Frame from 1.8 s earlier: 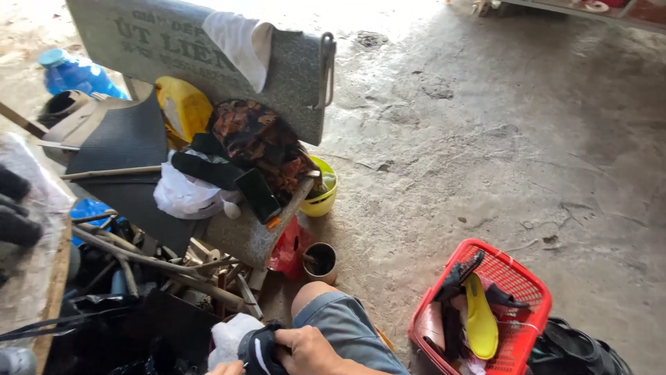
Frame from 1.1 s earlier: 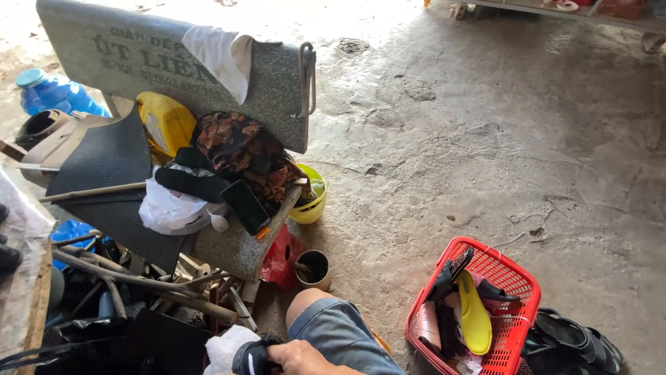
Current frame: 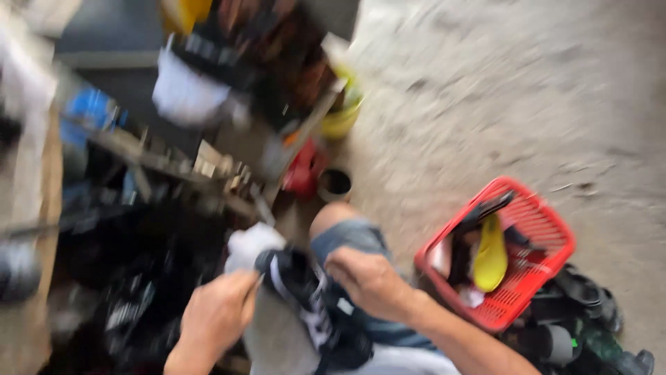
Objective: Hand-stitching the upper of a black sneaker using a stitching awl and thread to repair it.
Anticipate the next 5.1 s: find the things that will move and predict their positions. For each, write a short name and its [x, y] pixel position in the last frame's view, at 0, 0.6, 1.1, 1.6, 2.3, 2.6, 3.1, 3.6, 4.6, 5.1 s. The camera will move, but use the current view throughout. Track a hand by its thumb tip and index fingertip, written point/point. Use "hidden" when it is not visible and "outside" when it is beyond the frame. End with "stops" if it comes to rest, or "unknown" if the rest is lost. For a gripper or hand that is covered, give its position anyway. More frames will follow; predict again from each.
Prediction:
black sneaker with white stripes: [315, 307] [288, 290] [301, 302] [308, 304] [312, 291] stops
left hand: [256, 292]/[248, 298] [255, 283]/[259, 284] [251, 284]/[256, 288] [252, 280]/[259, 282] [252, 286]/[256, 292] [256, 285]/[256, 288] [341, 280]/[355, 266] [274, 231]/[283, 228] [372, 270]/[373, 267] [359, 269]/[357, 269]
right hand: [332, 271]/[331, 270] [309, 266]/[296, 267] [297, 268]/[300, 275] [300, 267]/[305, 271] [392, 269]/[389, 271] [421, 260]/[415, 266] [416, 276]/[410, 274] [499, 263]/[491, 264] [392, 283]/[386, 244] [402, 276]/[395, 281]

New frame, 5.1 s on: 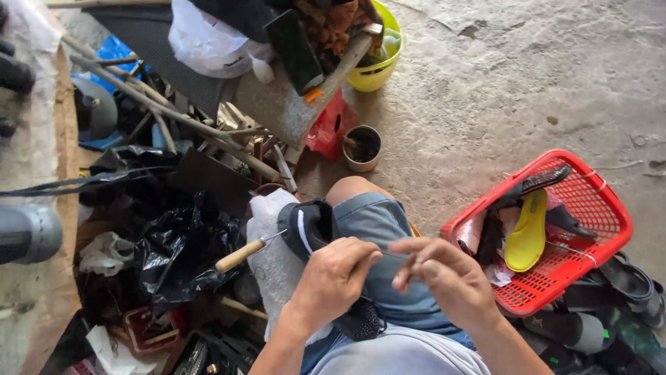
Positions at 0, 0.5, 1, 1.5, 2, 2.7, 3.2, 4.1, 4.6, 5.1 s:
black sneaker with white stripes: [321, 255] [321, 255] [321, 271] [326, 274] [330, 273] [329, 268] [328, 266] [337, 273] [335, 274] [336, 268]
wooden-handled stitching awl: [246, 252] [269, 238] [262, 240] [267, 240] [276, 236] [219, 269] hidden hidden hidden hidden
thin black thread: hidden hidden hidden hidden hidden [264, 254] [273, 235] [256, 251] [258, 270] [253, 253]
left hand: [376, 254]/[374, 254] [271, 247]/[272, 237] [266, 245]/[273, 238] [279, 235]/[279, 238] [289, 232]/[280, 239] [253, 264]/[218, 266] [271, 244]/[260, 228] [267, 284]/[255, 318] [237, 322]/[228, 361] [252, 299]/[252, 289]
right hand: [424, 266]/[415, 270] [368, 222]/[357, 213] [320, 224]/[314, 229] [316, 234]/[311, 240] [326, 236]/[331, 233] [326, 238]/[317, 234] [362, 231]/[348, 215] [300, 239]/[300, 204] [317, 235]/[314, 197] [362, 235]/[359, 227]

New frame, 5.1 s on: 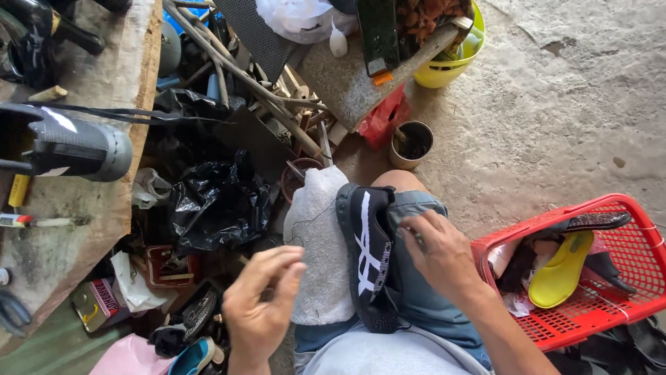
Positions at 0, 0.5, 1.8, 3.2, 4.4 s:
wooden-handled stitching awl: hidden [344, 250] hidden [323, 214] [316, 252]
thin black thread: [306, 224] [312, 221] [330, 214] [332, 205] [311, 217]
left hand: [297, 268]/[298, 259] [361, 246]/[341, 250] [328, 200]/[331, 199] [341, 219]/[332, 189] [338, 237]/[319, 256]
right hand: [404, 232]/[402, 224] [383, 225]/[392, 223] [356, 230]/[360, 184] [347, 222]/[361, 182] [343, 220]/[353, 185]

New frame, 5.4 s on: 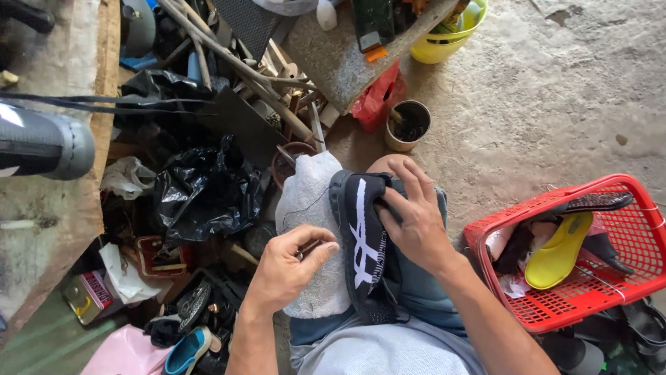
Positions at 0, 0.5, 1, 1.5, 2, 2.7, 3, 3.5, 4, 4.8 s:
wooden-handled stitching awl: [309, 248] hidden hidden hidden hidden hidden [321, 220] hidden hidden hidden
thin black thread: [304, 210] [313, 192] [319, 196] [317, 200] [313, 207] [295, 216] [322, 215] [284, 228] [288, 225] [284, 240]
left hand: [334, 240]/[337, 241] [300, 192]/[302, 188] [308, 203]/[321, 204] [302, 212]/[316, 200] [298, 248]/[300, 246] [248, 250]/[243, 233] [325, 212]/[323, 198] [333, 218]/[345, 210] [338, 214]/[349, 212] [322, 254]/[334, 243]
right hand: [379, 204]/[377, 192] [382, 207]/[388, 210] [412, 219]/[422, 234] [395, 206]/[383, 200] [374, 220]/[376, 202] [448, 215]/[457, 228] [449, 202]/[442, 224] [383, 218]/[391, 217] [392, 241]/[417, 258] [384, 225]/[383, 209]

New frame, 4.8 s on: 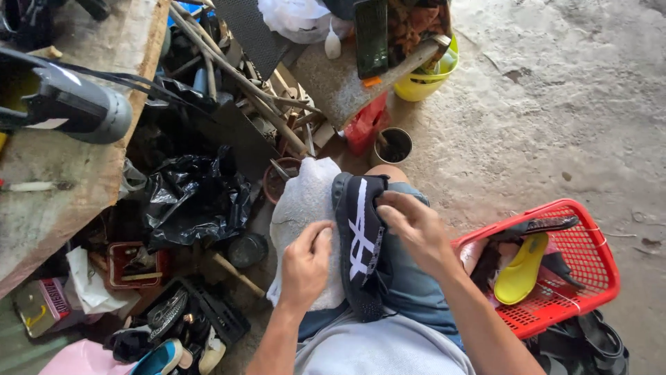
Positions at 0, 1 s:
left hand: [326, 234]/[336, 227] [319, 234]/[328, 208]
right hand: [382, 210]/[380, 201] [344, 214]/[354, 219]

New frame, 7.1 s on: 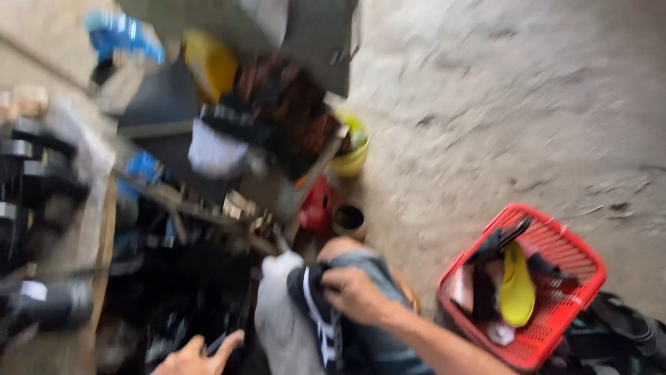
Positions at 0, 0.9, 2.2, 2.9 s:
wooden-handled stitching awl: [213, 347] [261, 319] [282, 337] [279, 335]
left hand: [248, 340]/[206, 366] [272, 310]/[273, 293] [292, 327]/[283, 348] [294, 325]/[294, 320]
right hand: [328, 297]/[317, 294] [304, 300]/[297, 270] [330, 285]/[324, 278] [328, 291]/[341, 294]

